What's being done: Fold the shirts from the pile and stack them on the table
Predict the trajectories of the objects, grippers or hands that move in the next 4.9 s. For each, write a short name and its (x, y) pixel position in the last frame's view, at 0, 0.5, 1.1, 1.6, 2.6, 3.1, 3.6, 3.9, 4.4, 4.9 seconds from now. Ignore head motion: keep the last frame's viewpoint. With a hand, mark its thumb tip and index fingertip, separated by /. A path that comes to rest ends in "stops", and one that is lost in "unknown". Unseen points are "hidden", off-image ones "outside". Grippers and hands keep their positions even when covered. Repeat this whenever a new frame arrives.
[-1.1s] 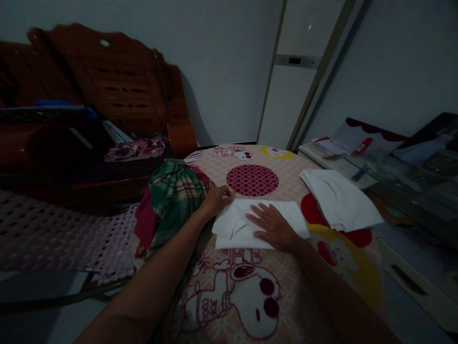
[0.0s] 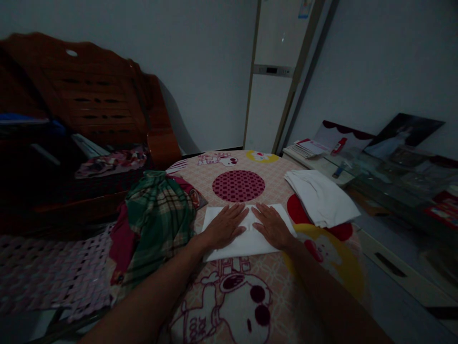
left hand: (244, 229)/(248, 211) (261, 243)/(268, 221) (260, 242)/(268, 221) (260, 243)/(267, 221) (220, 200)/(225, 198) (215, 207)/(214, 208) (218, 205)/(214, 205) (217, 206)/(213, 207) (217, 216)/(207, 220) (218, 217)/(214, 218)
right hand: (254, 223)/(252, 209) (284, 202)/(278, 201) (280, 205)/(275, 203) (284, 205)/(277, 206) (251, 221)/(247, 208) (246, 230)/(239, 213) (243, 235)/(237, 217) (243, 234)/(236, 217) (274, 208)/(277, 205) (274, 213)/(276, 199)

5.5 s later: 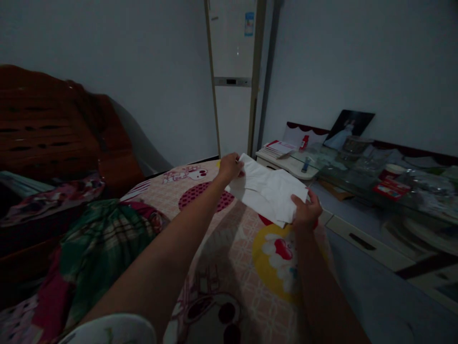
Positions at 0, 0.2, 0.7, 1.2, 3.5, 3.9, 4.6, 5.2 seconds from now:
white folded shirt: (268, 190) (284, 187) (288, 194) (289, 193) (283, 196) stops
green plaid shirt: (104, 245) (104, 245) (104, 245) (104, 245) (215, 245) (211, 248) (208, 252) (208, 252)
left hand: (241, 165)/(242, 164) (261, 159)/(263, 154) (272, 181)/(272, 174) (221, 207)/(226, 201) (212, 224)/(210, 227) (213, 219)/(215, 215) (207, 223)/(213, 220) (206, 223)/(213, 221)
right hand: (292, 195)/(305, 188) (305, 195)/(320, 191) (304, 198)/(320, 193) (269, 203)/(268, 194) (246, 202)/(241, 201) (236, 212)/(233, 207) (234, 222)/(226, 216) (234, 223)/(226, 219)

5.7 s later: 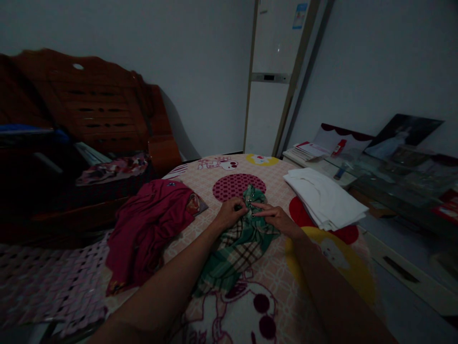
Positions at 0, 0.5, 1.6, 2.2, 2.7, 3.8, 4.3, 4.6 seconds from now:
left hand: (248, 209)/(245, 211) (242, 209)/(241, 212) (241, 209)/(240, 212) (242, 209)/(240, 212) (241, 209)/(240, 212) (256, 217)/(259, 214) stops
right hand: (263, 220)/(253, 216) (267, 219)/(259, 217) (273, 208)/(270, 208) (266, 209)/(265, 208) (268, 207)/(267, 205) (273, 204)/(273, 205) stops

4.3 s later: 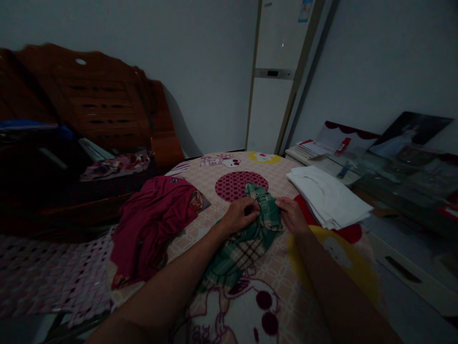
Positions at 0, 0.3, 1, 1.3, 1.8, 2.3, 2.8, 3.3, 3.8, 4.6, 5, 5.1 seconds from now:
green plaid shirt: (245, 240) (245, 240) (244, 239) (243, 239) (244, 237) (242, 234) (246, 232) (246, 225) (242, 220) (248, 226) (263, 220) (263, 220)
left hand: (257, 214)/(259, 213) (258, 217)/(262, 212) (259, 208)/(255, 211) (253, 207)/(246, 208) (245, 197)/(242, 198) (234, 188)/(231, 189) (242, 202)/(237, 206) (225, 186)/(222, 189) (204, 178)/(202, 185) (245, 196)/(246, 198) (244, 205)/(244, 202) (250, 212)/(250, 206)
right hand: (275, 203)/(275, 203) (275, 203)/(274, 203) (269, 208)/(267, 207) (261, 219)/(258, 217) (267, 205)/(263, 202) (265, 208)/(262, 205) (280, 198)/(278, 194) (284, 197)/(283, 193) (287, 196)/(287, 194) (279, 198)/(277, 196) (297, 194)/(296, 194) (288, 195)/(291, 194)

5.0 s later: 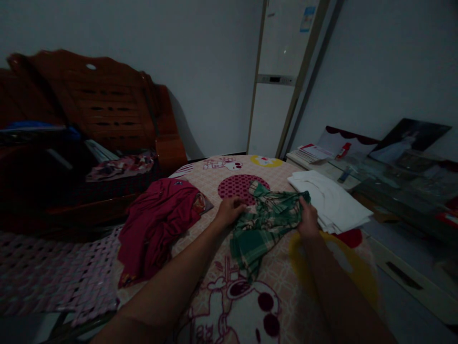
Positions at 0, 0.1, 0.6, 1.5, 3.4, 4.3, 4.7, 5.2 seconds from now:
green plaid shirt: (265, 223) (264, 223) (262, 231) (259, 236) (255, 226) (253, 226) (255, 226) (256, 222)
left hand: (246, 208)/(247, 205) (252, 215)/(252, 209) (250, 234)/(247, 235) (257, 209)/(257, 204) (205, 185)/(204, 191) (209, 198)/(211, 190) (206, 195)/(209, 191) (198, 188)/(200, 190)
right hand: (299, 198)/(298, 198) (290, 199)/(292, 198) (288, 203)/(288, 207) (266, 222)/(262, 222) (298, 202)/(297, 202) (292, 202)/(287, 202) (303, 198)/(302, 210) unknown

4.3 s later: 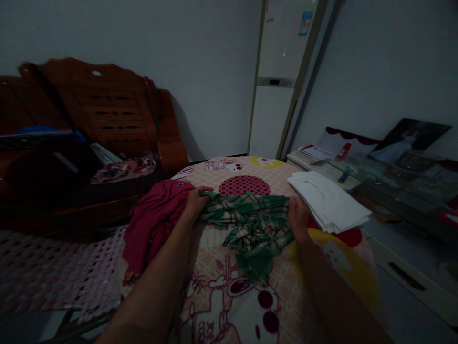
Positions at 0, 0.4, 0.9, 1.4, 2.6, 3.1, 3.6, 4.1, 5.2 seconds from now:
green plaid shirt: (253, 226) (255, 225) (257, 222) (254, 228) (255, 217) (252, 193) (251, 203) stops
left hand: (210, 199)/(212, 190) (207, 196)/(210, 192) (199, 189)/(202, 191) (219, 208)/(215, 206) (204, 193)/(208, 185) (207, 181)/(197, 170) (232, 207)/(225, 216) (222, 200)/(218, 202) (211, 203)/(209, 199)
right hand: (291, 201)/(287, 202) (302, 198)/(301, 210) unknown

